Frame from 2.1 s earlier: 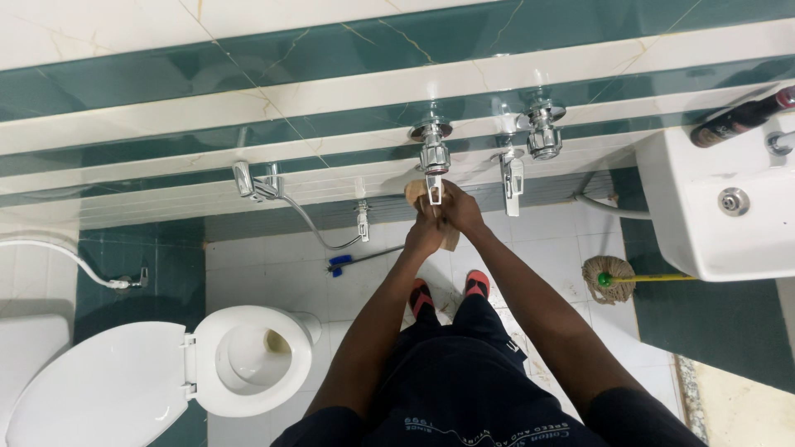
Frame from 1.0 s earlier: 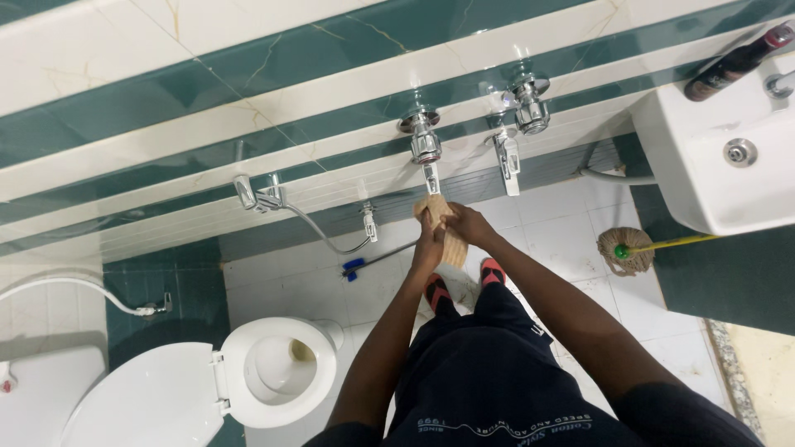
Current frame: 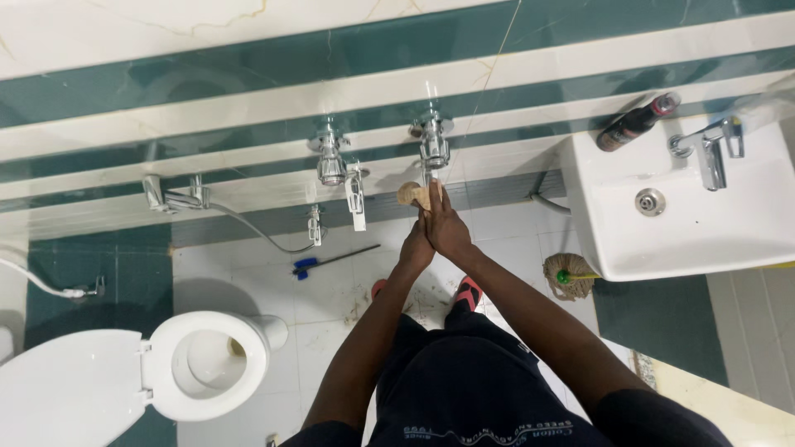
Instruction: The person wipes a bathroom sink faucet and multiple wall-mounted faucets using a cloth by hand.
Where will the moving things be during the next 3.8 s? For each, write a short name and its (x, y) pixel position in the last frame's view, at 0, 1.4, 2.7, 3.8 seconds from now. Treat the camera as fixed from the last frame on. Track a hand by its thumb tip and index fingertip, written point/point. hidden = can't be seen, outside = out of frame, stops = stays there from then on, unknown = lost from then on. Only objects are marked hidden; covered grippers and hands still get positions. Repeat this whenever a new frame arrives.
tan cloth: (417, 197) (505, 294) (625, 148) (642, 136)
left hand: (436, 221)/(424, 204) (492, 290)/(494, 266) (649, 116)/(627, 108) (645, 127)/(636, 101)
right hand: (424, 210)/(437, 178) (512, 298)/(511, 263) (641, 111)/(618, 110) (653, 130)/(652, 105)

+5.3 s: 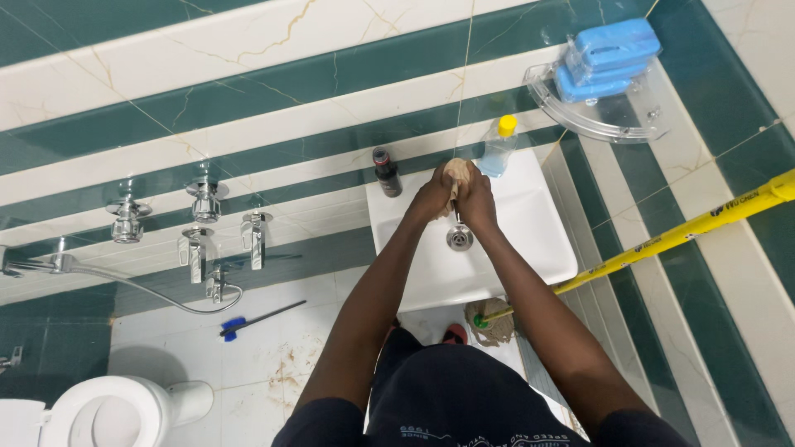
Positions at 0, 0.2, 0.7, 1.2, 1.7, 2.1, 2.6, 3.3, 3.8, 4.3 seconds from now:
tan cloth: (456, 179) (457, 181) (479, 146) (472, 210) (470, 221) (468, 226) (465, 228) (456, 160) (471, 180) (465, 221)
left hand: (449, 171)/(448, 160) (443, 174)/(443, 166) (461, 149)/(458, 137) (470, 189)/(461, 162) (460, 189)/(456, 189) (459, 196)/(459, 203) (456, 204)/(452, 208) (477, 184)/(465, 154) (477, 185)/(473, 158) (468, 230)/(448, 208)
right hand: (459, 181)/(468, 163) (457, 185)/(464, 177) (492, 149)/(501, 136) (478, 191)/(480, 171) (473, 186)/(478, 189) (471, 194)/(477, 190) (467, 193)/(473, 197) (468, 186)/(476, 163) (478, 199)/(471, 185) (474, 221)/(473, 201)

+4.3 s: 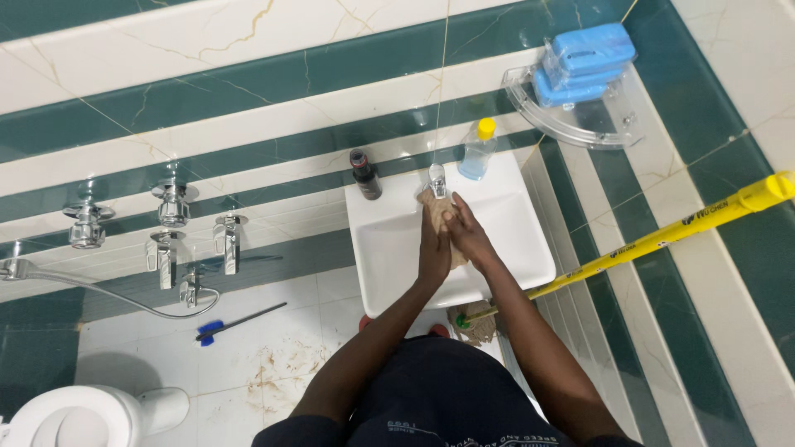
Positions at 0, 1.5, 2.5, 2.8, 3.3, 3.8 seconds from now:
tan cloth: (442, 220) (455, 226) (444, 175) (444, 164) (471, 213) (431, 281)
left hand: (444, 229)/(426, 207) (454, 225)/(435, 199) (443, 166)/(435, 143) (442, 172)/(437, 148) (463, 229)/(452, 192) (417, 289)/(401, 261)
right hand: (451, 220)/(450, 200) (456, 212)/(459, 209) (449, 172)/(448, 159) (451, 180)/(456, 159) (475, 224)/(471, 199) (447, 287)/(431, 269)

